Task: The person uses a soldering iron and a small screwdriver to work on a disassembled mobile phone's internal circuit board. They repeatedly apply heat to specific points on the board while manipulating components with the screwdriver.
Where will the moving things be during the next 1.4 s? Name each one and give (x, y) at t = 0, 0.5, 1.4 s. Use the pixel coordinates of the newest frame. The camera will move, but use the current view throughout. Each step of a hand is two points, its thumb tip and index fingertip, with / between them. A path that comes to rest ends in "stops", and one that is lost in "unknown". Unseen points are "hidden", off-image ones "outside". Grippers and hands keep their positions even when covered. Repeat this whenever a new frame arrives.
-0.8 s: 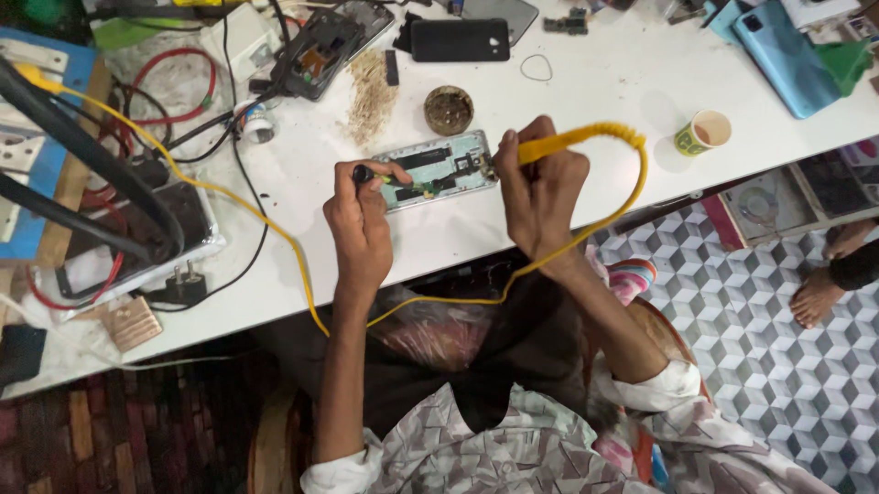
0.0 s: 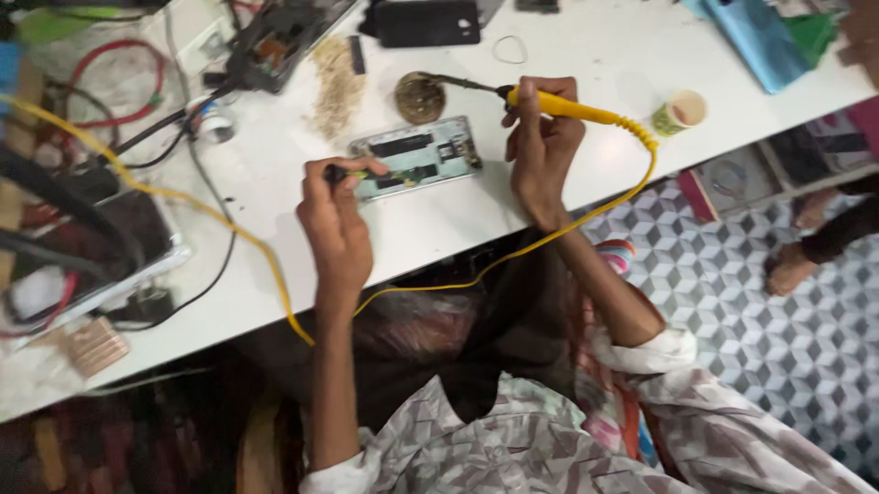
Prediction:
yellow soldering iron: (533, 99) (510, 120) (533, 158)
left hand: (350, 174)/(359, 165) (340, 184)/(352, 178) (338, 177)/(346, 177)
right hand: (530, 88)/(527, 95) (497, 107)/(499, 113) (543, 135)/(530, 156)

